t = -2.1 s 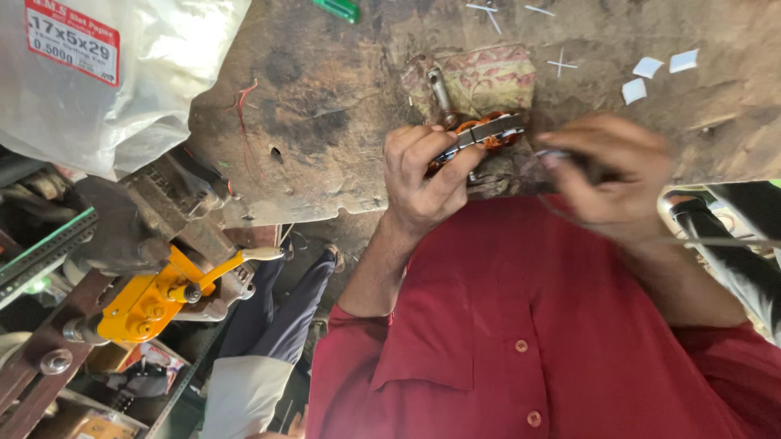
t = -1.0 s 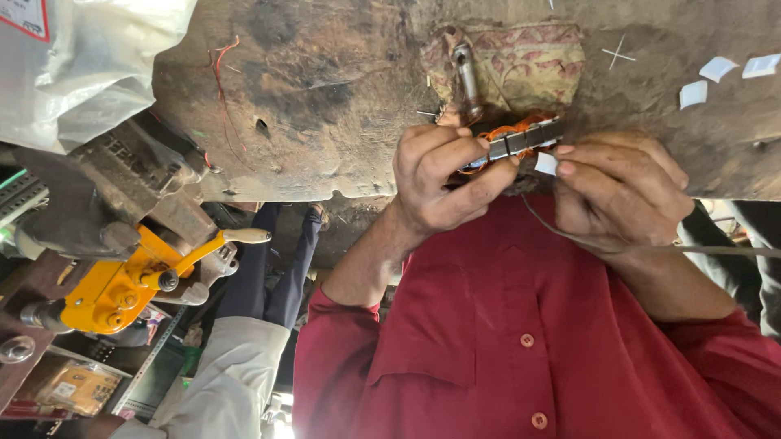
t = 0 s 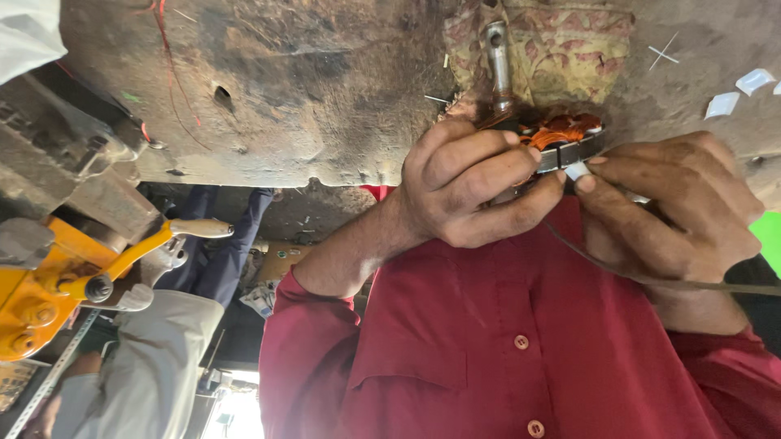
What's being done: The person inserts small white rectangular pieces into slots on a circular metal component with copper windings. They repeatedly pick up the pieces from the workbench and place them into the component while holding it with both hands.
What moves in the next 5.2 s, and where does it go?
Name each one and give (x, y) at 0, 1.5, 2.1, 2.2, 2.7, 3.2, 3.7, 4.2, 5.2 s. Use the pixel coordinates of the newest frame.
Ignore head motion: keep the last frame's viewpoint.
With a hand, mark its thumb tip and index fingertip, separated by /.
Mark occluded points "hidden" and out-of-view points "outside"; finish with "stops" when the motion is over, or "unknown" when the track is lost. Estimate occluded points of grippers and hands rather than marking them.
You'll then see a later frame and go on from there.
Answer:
circular metal stator with copper windings: (544, 146) (570, 159) (603, 149) (600, 148) (599, 148) (589, 148) (577, 135) stops
small white insulation piece: (777, 88) (775, 87) (615, 144) (605, 151) (599, 164) (612, 159) (612, 159) (614, 165) (611, 180)
left hand: (539, 166)/(560, 181) (560, 187)/(571, 134) (569, 166)/(620, 177) (567, 169)/(620, 177) (579, 172)/(620, 175) (576, 163)/(617, 178) (562, 147)/(607, 171) (574, 151)/(604, 173) (574, 162)/(591, 183)
right hand: (577, 180)/(582, 190) outside (651, 166)/(668, 149) (639, 168)/(658, 148) (634, 165)/(645, 161) (643, 156)/(643, 168) (618, 157)/(625, 166) (605, 168)/(620, 181) (636, 171)/(647, 147)

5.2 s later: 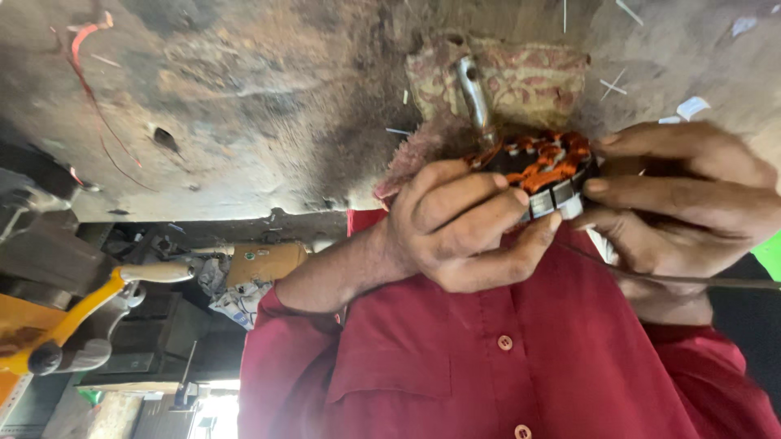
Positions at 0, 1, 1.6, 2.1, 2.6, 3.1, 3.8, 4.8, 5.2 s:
circular metal stator with copper windings: (532, 174) (548, 207) (578, 210) (559, 199) (551, 190) (552, 189) (524, 165) (522, 177) (526, 197)
small white insulation piece: (692, 107) (692, 107) (620, 145) (542, 194) (531, 205) (555, 204) (572, 208) hidden hidden
left hand: (532, 207)/(549, 230) (545, 223)/(533, 193) (549, 217)/(600, 238) (539, 208)/(572, 234) (547, 202)/(562, 227) (549, 198)/(576, 227) (534, 186)/(563, 205) (538, 220)/(549, 231) (506, 195)/(522, 201)
right hand: (590, 208)/(598, 188) (751, 133)/(742, 137) (673, 171)/(681, 169) (565, 209)/(582, 192) (564, 213)/(573, 205) (575, 211)/(587, 222) (568, 232)/(583, 216) (583, 203)/(601, 193) (689, 142)/(705, 134)

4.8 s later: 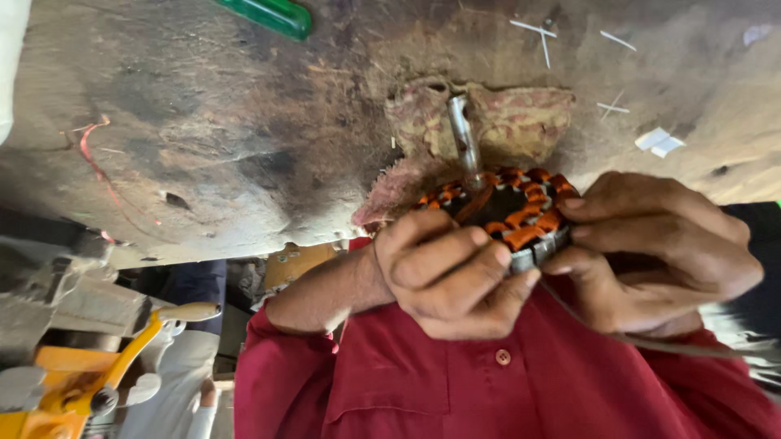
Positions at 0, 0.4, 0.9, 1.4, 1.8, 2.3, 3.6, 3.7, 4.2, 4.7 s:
circular metal stator with copper windings: (503, 217) (506, 239) (533, 240) (531, 236) (534, 228) (523, 226) (517, 219) stops
small white insulation piece: (666, 145) (666, 145) (645, 155) (629, 168) (578, 223) (558, 233) (592, 256) (591, 255) (593, 256) hidden
left hand: (520, 262)/(530, 275) (491, 233)/(498, 249) (506, 241)/(520, 282) (519, 238)/(536, 271) (521, 238)/(539, 266) (517, 241)/(535, 268) (519, 254)/(545, 272) (522, 254)/(547, 268) (521, 254)/(545, 266) (525, 265)/(546, 275)
right hand: (567, 242)/(584, 232) (686, 164)/(702, 156) (681, 183)/(685, 181) (653, 185)/(657, 190) (605, 226)/(607, 239) (591, 256)/(582, 230) (586, 297)/(591, 284) (572, 292)/(581, 287) (592, 289)/(581, 290) (606, 293)/(597, 275)

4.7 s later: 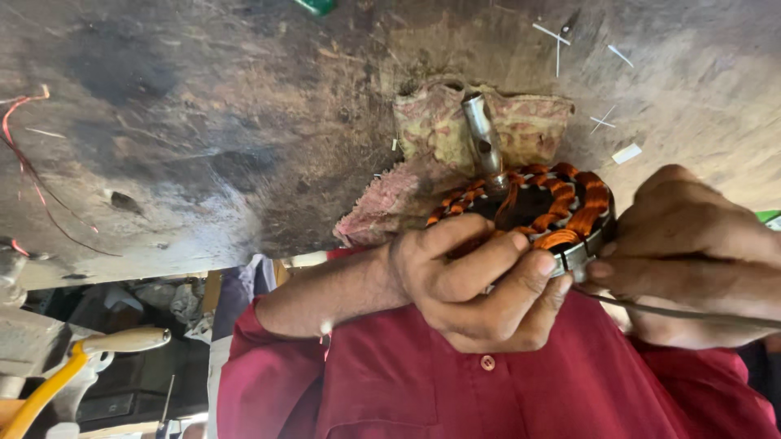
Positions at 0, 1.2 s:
right hand: (604, 295)/(604, 278) (591, 260)/(681, 216)

